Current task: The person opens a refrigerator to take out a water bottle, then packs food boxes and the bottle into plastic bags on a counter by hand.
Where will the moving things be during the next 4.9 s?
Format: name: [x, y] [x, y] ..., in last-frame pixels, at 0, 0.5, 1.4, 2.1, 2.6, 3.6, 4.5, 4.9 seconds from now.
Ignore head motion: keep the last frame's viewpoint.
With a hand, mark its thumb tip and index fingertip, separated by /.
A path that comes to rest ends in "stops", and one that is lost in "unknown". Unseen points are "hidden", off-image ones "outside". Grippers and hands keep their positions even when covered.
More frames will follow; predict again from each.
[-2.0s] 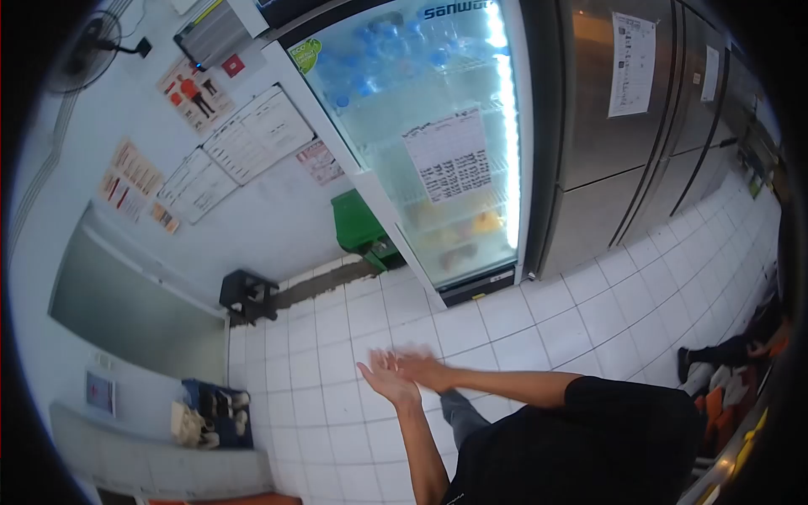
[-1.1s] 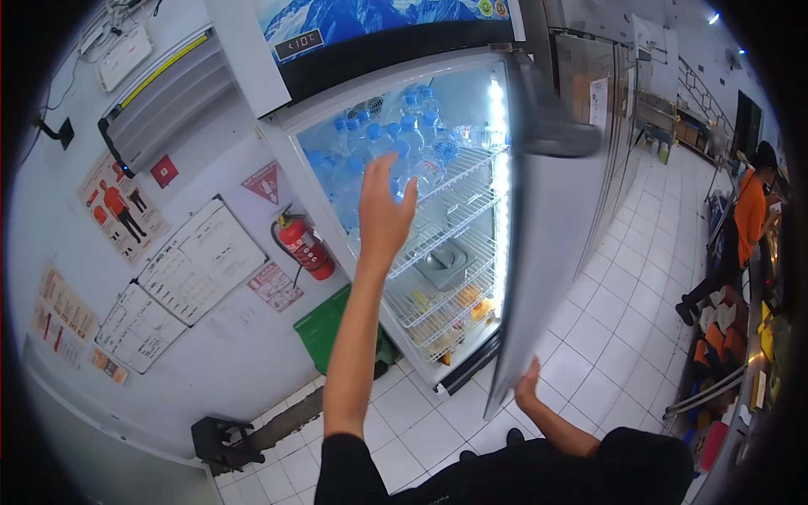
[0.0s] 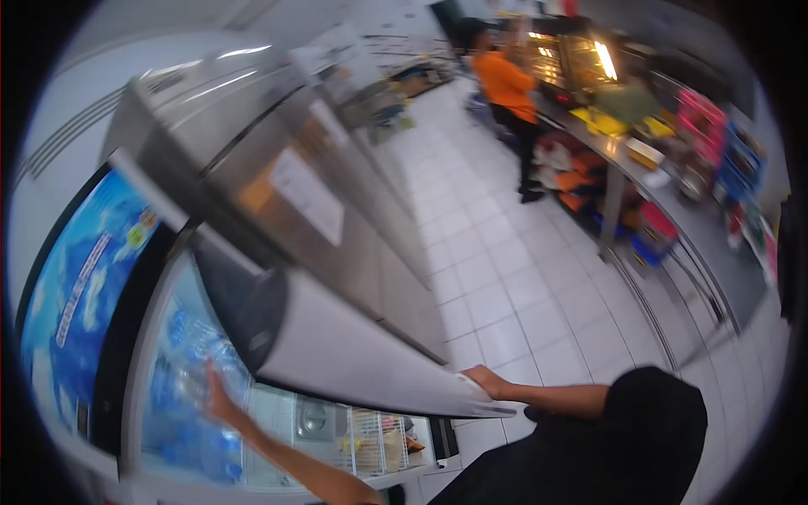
glass refrigerator door: [347, 347] [318, 399] hidden hidden hidden hidden hidden hidden
water bottle with blue cap: [196, 383] [470, 341] [686, 241] [698, 201] stops
clear plastic bag: hidden hidden hidden hidden hidden [759, 243] [770, 196] [768, 192]
red-printed plastic bag pack: hidden [772, 249] [772, 249] [772, 249] [772, 252] [766, 270] stops
green-printed plastic bag pack: hidden [757, 226] [757, 226] [753, 230] [758, 232] [741, 227] [741, 238] [752, 231]
left hand: [232, 346]/[195, 340] [424, 452]/[409, 440] [698, 243]/[691, 229] [715, 230]/[709, 225] [755, 228]/[757, 222] [755, 234]/[755, 235] [753, 231]/[753, 227] [764, 220]/[764, 214]
right hand: [462, 386]/[456, 383] [379, 473]/[377, 467] [696, 236]/[700, 228] [755, 244]/[759, 233] [766, 229]/[767, 226] [764, 245]/[763, 251] [762, 185]/[760, 187] [772, 197]/[768, 197]

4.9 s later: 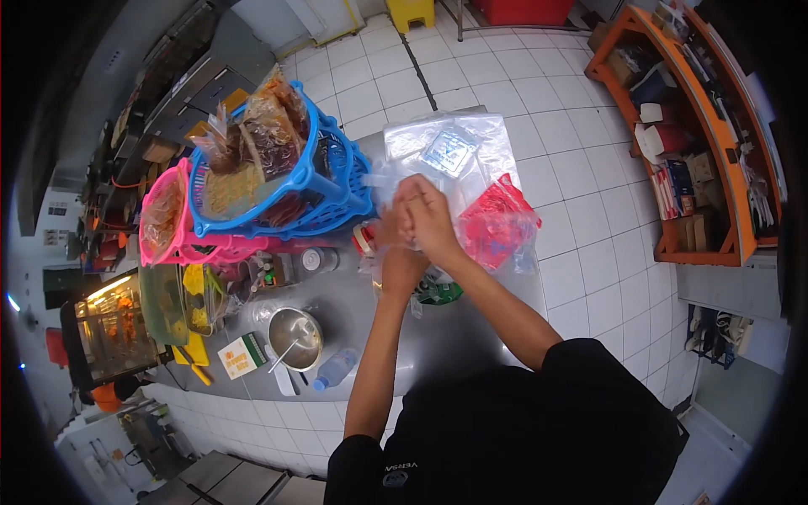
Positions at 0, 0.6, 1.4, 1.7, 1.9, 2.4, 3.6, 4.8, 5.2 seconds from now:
clear plastic bag: [389, 189] [554, 254] [397, 291] [331, 369] [260, 432] [306, 503] [312, 504] [297, 494] [307, 497]
left hand: [431, 236]/[418, 209] [458, 235]/[456, 225] [376, 296]/[384, 289] [331, 392]/[332, 384] [291, 449]/[282, 438] outside outside [301, 495]/[303, 498] [303, 501]/[300, 497]
right hand: [407, 184]/[401, 198] [594, 172]/[579, 188] [482, 273]/[483, 249] [411, 364]/[404, 360] [361, 433]/[358, 430] [308, 500]/[318, 499] [309, 504]/[312, 500] [299, 499]/[311, 502] [301, 489]/[298, 484]

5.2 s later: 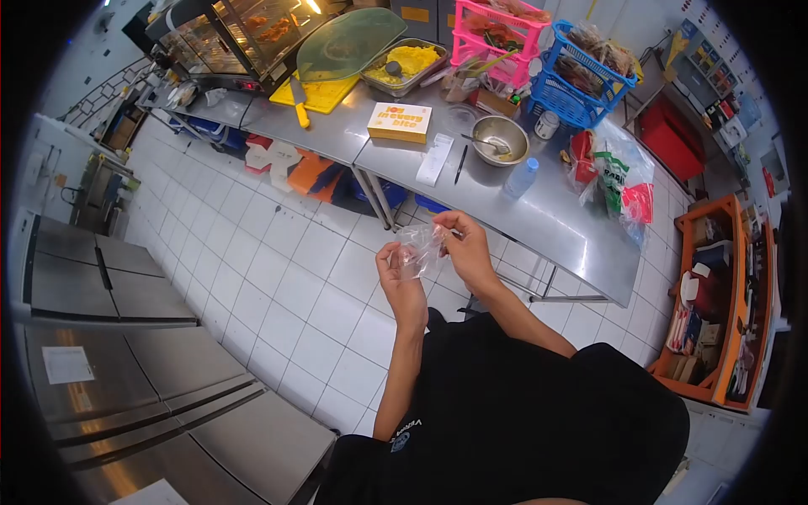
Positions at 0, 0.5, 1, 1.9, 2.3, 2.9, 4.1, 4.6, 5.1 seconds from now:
clear plastic bag: [419, 249] [418, 257] [418, 240] [376, 240] [328, 219] [233, 152] [215, 113] [219, 113] [212, 110]
left hand: [404, 251]/[400, 246] [397, 252]/[409, 247] [426, 258]/[422, 274] [388, 258]/[384, 263] [327, 231]/[318, 237] [229, 170]/[230, 171] [209, 115]/[202, 113] [216, 123]/[212, 125] [203, 118]/[204, 114]
right hand: [435, 227]/[434, 219] [427, 243]/[426, 250] [425, 235]/[450, 251] [388, 244]/[395, 240] [340, 220]/[351, 218] [245, 152]/[254, 148] [220, 108]/[227, 105] [225, 105]/[227, 104] [225, 97]/[230, 93]

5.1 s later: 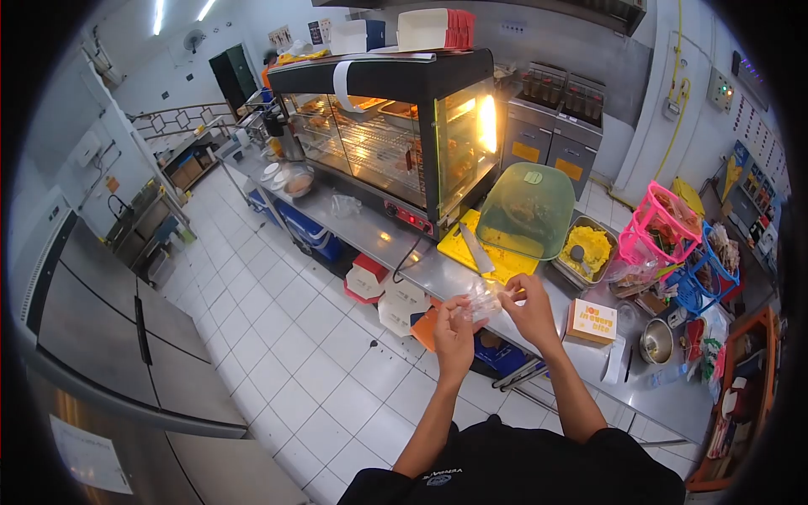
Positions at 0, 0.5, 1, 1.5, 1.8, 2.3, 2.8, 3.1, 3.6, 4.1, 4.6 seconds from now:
clear plastic bag: [482, 302] [494, 318] [481, 340] [453, 345] [450, 358] [465, 349] [492, 335] [486, 330] [483, 335] [502, 356] [524, 351]
left hand: [467, 309]/[466, 302] [483, 329]/[473, 340] [455, 329]/[460, 342] [435, 339]/[441, 347] [423, 325]/[433, 340] [438, 338]/[442, 355] [479, 370]/[453, 384] [436, 328]/[438, 347] [455, 326]/[453, 316] [490, 351]/[480, 355] [519, 350]/[514, 349]
right hand: [507, 291]/[517, 290] [503, 299]/[504, 298] [503, 318]/[502, 322] [467, 348]/[473, 324] [463, 383]/[463, 365] [487, 335]/[499, 330] [525, 287]/[541, 309] [524, 301]/[540, 324] [518, 328]/[533, 327] [517, 335]/[527, 335] [536, 345]/[542, 343]

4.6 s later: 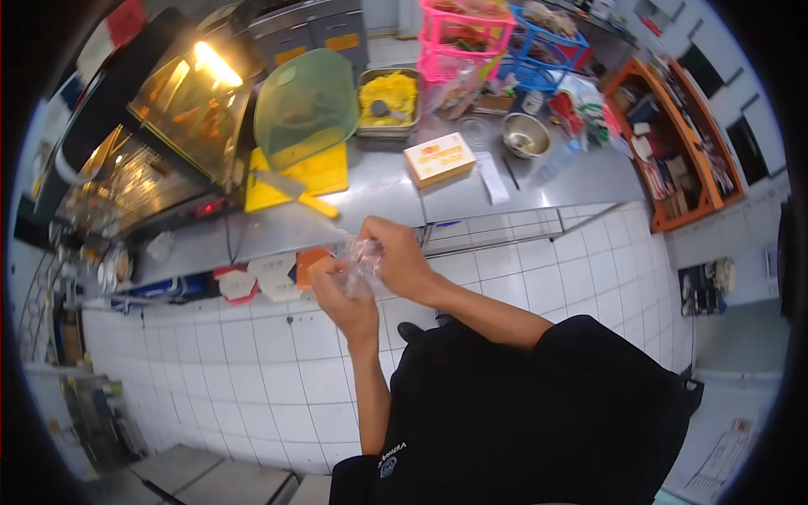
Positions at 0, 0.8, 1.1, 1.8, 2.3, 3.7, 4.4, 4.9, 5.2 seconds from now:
water bottle with blue cap: [555, 164] [555, 164] [555, 164] [555, 164] [555, 164] [588, 137] [584, 151] [579, 158] [577, 158]
clear plastic bag: [359, 265] [535, 169] [557, 164] [552, 179] [545, 184] [577, 159] [560, 168] [566, 163] [566, 162]
white drink can: [532, 102] [532, 102] [532, 102] [569, 126] [555, 179] [573, 159] hidden hidden hidden
left hand: [353, 267]/[344, 274] [514, 179]/[516, 171] [535, 175]/[534, 166] [540, 176]/[533, 170] [540, 189]/[549, 203] [566, 163]/[564, 162] [559, 173]/[558, 170] [555, 164]/[553, 161] [556, 162]/[552, 160]
right hand: [368, 247]/[372, 241] [544, 158]/[542, 149] [566, 151]/[558, 141] [575, 127]/[564, 114] [554, 189]/[555, 171] [593, 138]/[592, 131] [588, 155]/[588, 146] [582, 166]/[582, 156] [579, 167]/[578, 156]

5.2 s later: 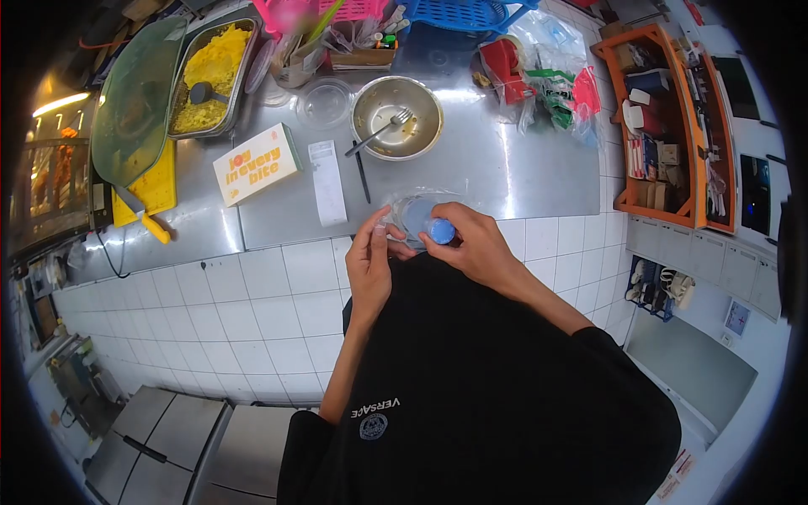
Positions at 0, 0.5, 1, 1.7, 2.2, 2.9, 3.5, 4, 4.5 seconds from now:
water bottle with blue cap: [427, 223] [432, 222] [434, 220] [431, 213] [431, 213] [420, 219] [434, 242] [428, 219] [431, 212]
clear plastic bag: [412, 217] [442, 211] [458, 219] [445, 204] [434, 211] [419, 218] [430, 229] [425, 213] [445, 185]
left hand: [380, 226]/[387, 207] [403, 237]/[398, 206] [432, 257]/[423, 220] [392, 222]/[389, 171] [394, 234]/[396, 196] [398, 225]/[384, 196] [405, 218]/[385, 198] [416, 210]/[397, 187] [453, 221]/[413, 183]
right hand: [425, 240]/[435, 215] [484, 200]/[485, 200] [492, 225]/[476, 207] [485, 206]/[490, 193] [491, 194]/[480, 191] [433, 227]/[413, 183] [452, 255]/[420, 215] [446, 233]/[421, 187] [483, 174]/[482, 152]

